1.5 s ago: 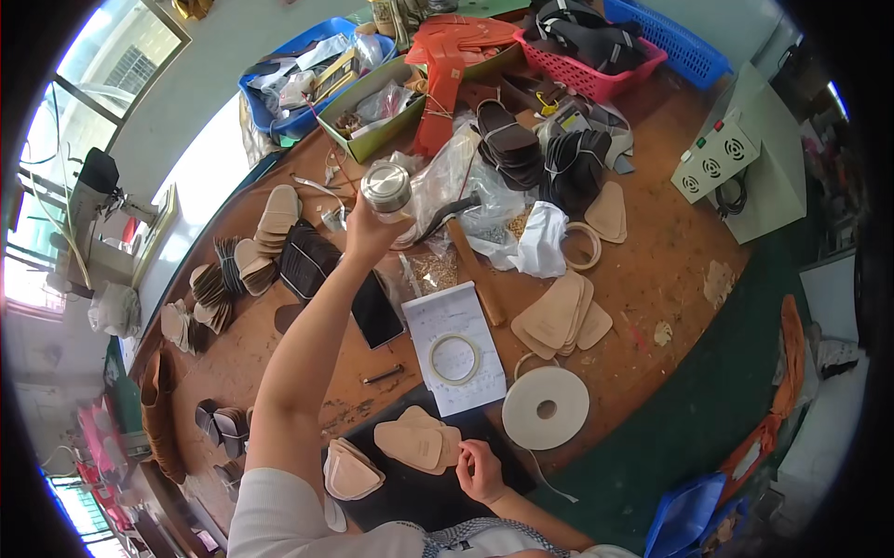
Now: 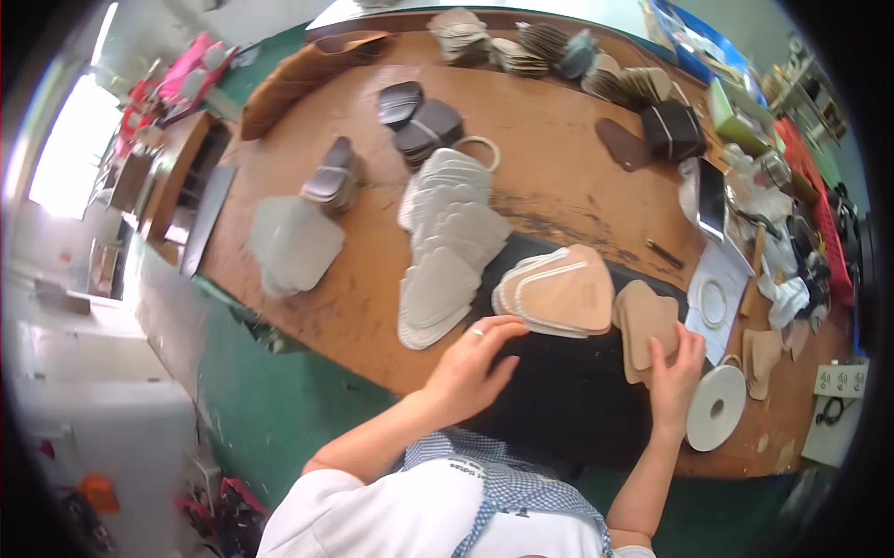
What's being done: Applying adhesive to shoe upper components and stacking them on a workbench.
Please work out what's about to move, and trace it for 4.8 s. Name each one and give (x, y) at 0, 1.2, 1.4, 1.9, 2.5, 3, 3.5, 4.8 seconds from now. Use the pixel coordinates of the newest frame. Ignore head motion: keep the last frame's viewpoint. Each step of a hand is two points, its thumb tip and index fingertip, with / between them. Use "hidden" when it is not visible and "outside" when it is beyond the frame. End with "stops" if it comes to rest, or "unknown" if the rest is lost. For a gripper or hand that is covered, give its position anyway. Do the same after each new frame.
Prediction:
stack of white-edged tan shoe pieces: (557, 292) (545, 301) (545, 308) (532, 348) (599, 361) (596, 362) (587, 359) (582, 373)
left hand: (510, 360)/(521, 332) (435, 404)/(425, 369) (431, 383)/(439, 361) (435, 446)/(450, 430) (565, 325)/(575, 307) (557, 328)/(567, 309) (546, 325)/(558, 311) (556, 354)/(549, 299)
right hand: (655, 342)/(676, 325) (551, 298)/(595, 242) (552, 307)/(594, 254) (539, 360)/(557, 331) (631, 365)/(609, 336) (635, 369)/(603, 340) (606, 374)/(587, 347) (574, 386)/(578, 348)

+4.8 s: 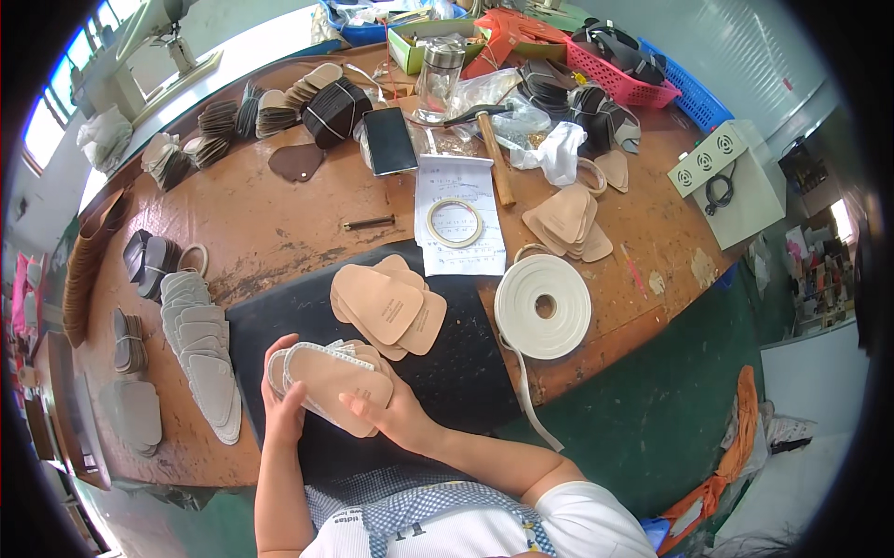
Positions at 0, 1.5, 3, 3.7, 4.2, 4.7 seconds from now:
stack of white-edged tan shoe pieces: (332, 385) (350, 389) (284, 311) (331, 400) (338, 389) (339, 386)
left hand: (299, 384)/(292, 337) (339, 430)/(297, 374) (239, 397)/(203, 379) (329, 431)/(318, 387) (346, 427)/(323, 387) (339, 413)/(315, 378)
right hand: (344, 399)/(345, 360) (362, 397)/(362, 361) (308, 305)/(342, 255) (349, 408)/(327, 378) (323, 418)/(345, 345) (337, 417)/(319, 355)

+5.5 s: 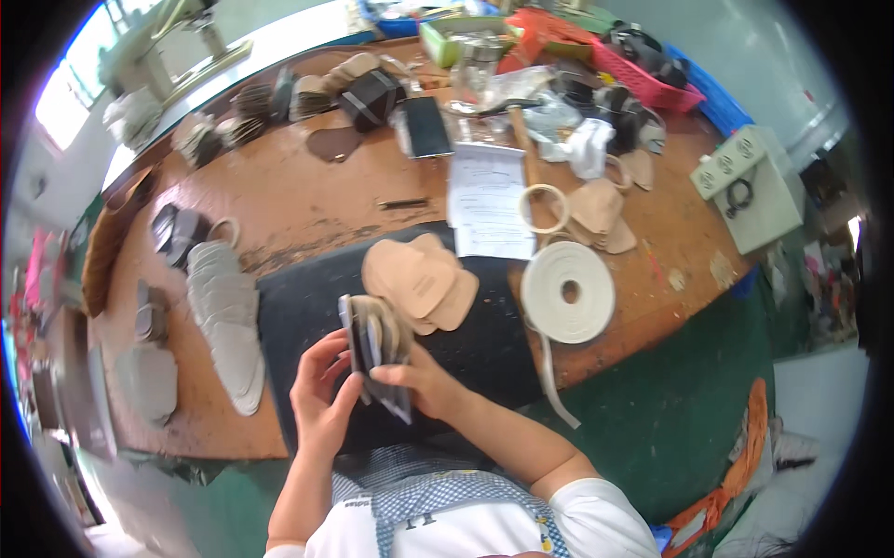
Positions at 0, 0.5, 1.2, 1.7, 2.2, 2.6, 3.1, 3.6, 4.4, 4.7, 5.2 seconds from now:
stack of white-edged tan shoe pieces: (377, 352) (380, 350) (361, 356) (358, 354) (354, 354) (354, 353) stops
left hand: (358, 376)/(340, 340) (351, 367)/(344, 344) (317, 365)/(309, 349) (322, 369)/(312, 351) (333, 375)/(322, 355) (321, 374)/(318, 359) (343, 371)/(333, 358) (354, 373)/(339, 354) (347, 377)/(343, 360) (357, 380)/(346, 361) (362, 388)/(355, 368)
right hand: (374, 373)/(358, 324) (386, 356)/(366, 334) (364, 350)/(348, 339) (360, 352)/(346, 338) (361, 345)/(344, 337) (361, 341)/(344, 333) (361, 340)/(339, 335) (362, 337)/(341, 332) stops

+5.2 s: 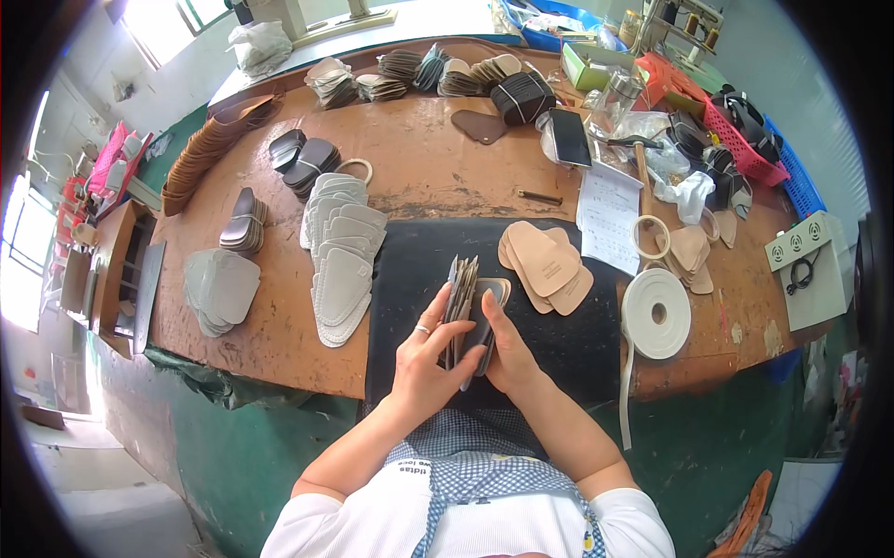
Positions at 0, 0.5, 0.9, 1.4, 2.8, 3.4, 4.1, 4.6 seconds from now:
stack of white-edged tan shoe pieces: (471, 310) (472, 307) (467, 309) (454, 300) (446, 245) stops
grey stitched shoe piece: (341, 289) (341, 289) (341, 289) (341, 289) (341, 289) (359, 294) (463, 347) (470, 346)
tan leather piece: hidden hidden hidden hidden (544, 261) (538, 259) (491, 347) (481, 351)
tan leather piece: (542, 258) (542, 258) (542, 258) (542, 258) (542, 258) (539, 257) (489, 345) (479, 348)
left hand: (470, 347)/(471, 326) (481, 346)/(473, 321) (463, 342)/(466, 319) (447, 326)/(446, 315) (368, 280)/(343, 251) (367, 321)/(349, 298) (445, 389)/(445, 360) (441, 391)/(440, 365)
right hand: (491, 291)/(456, 290) (499, 289)/(455, 288) (493, 290)/(453, 288) (489, 292)/(469, 273) (550, 271)/(566, 254) (553, 269)/(564, 249) (501, 335)/(504, 323) (484, 341)/(488, 331)

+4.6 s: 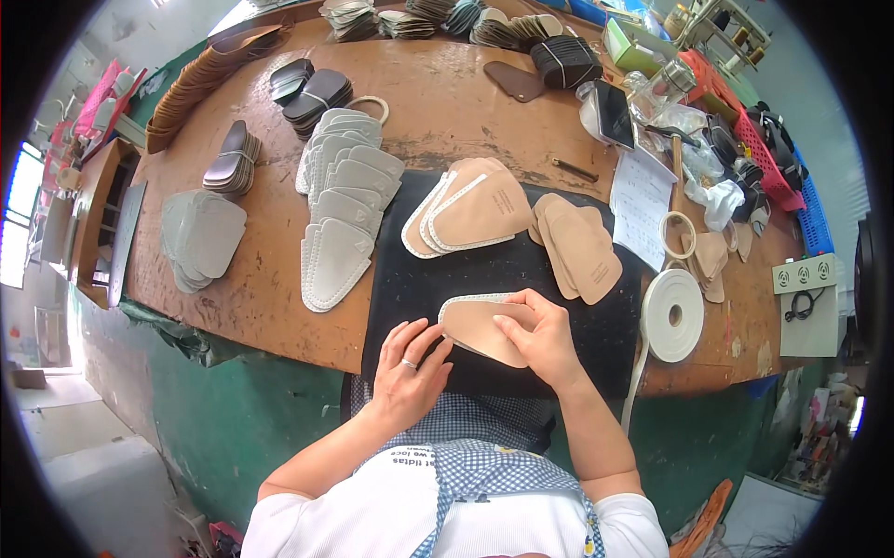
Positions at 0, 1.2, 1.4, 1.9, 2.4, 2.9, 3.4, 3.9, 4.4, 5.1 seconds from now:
grey stitched shoe piece: (482, 324) (466, 321) (482, 308) hidden hidden hidden (491, 328) (548, 247) (466, 192) (466, 192)
tan leather piece: (492, 329) (469, 326) (486, 315) hidden hidden hidden (496, 336) (554, 241) (471, 185) (471, 185)
tan leather piece: (493, 328) (472, 327) (489, 317) hidden hidden hidden (503, 341) (650, 327) (535, 357) (531, 343)
grey stitched shoe piece: (337, 258) (337, 258) (337, 258) (337, 258) (337, 258) (337, 258) (337, 258) (337, 258) (337, 256) (476, 344)
left hand: (442, 368)/(447, 342) (451, 311)/(441, 295) (477, 299)/(472, 278) (483, 294)/(482, 264) (485, 282)/(482, 253) (478, 293)/(480, 264) (491, 308)/(484, 277) (492, 194)/(473, 172) (352, 280)/(331, 262) (462, 380)/(474, 366)
right hand: (496, 319)/(502, 308) (475, 336)/(476, 296) (489, 330)/(494, 293) (492, 323)/(507, 316) (498, 314)/(513, 303) (499, 331)/(504, 309) (503, 325)/(509, 313) (692, 369)/(690, 360) (540, 331)/(543, 312) (545, 322)/(543, 314)

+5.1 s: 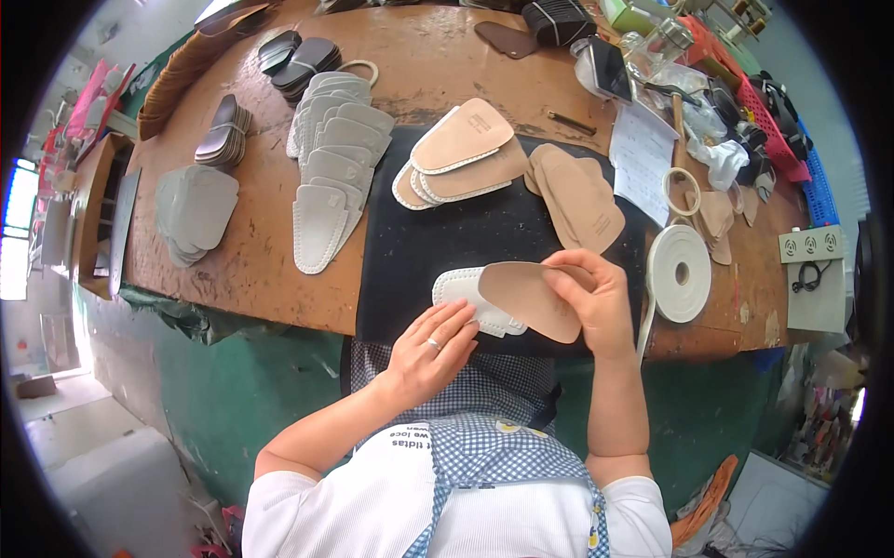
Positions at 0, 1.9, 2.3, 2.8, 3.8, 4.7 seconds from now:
tan leather piece: (532, 297) (462, 138) stops
grey stitched shoe piece: (475, 300) (458, 144) stops
tan leather piece: (583, 199) (583, 199) (589, 204) (564, 266) (482, 297) (487, 291)
grey stitched shoe piece: (320, 225) (320, 225) (323, 218) (318, 216) (468, 290) (476, 287)
left hand: (462, 340)/(474, 323) (404, 137)/(399, 112) (337, 245)/(313, 218) (323, 235)/(308, 221) (423, 335)/(435, 316) (497, 376)/(515, 285)
right hand: (547, 275)/(545, 266) (596, 216)/(619, 208) (605, 226)/(619, 220) (566, 277)/(561, 263) (488, 285)/(491, 272) (522, 273)/(532, 268)

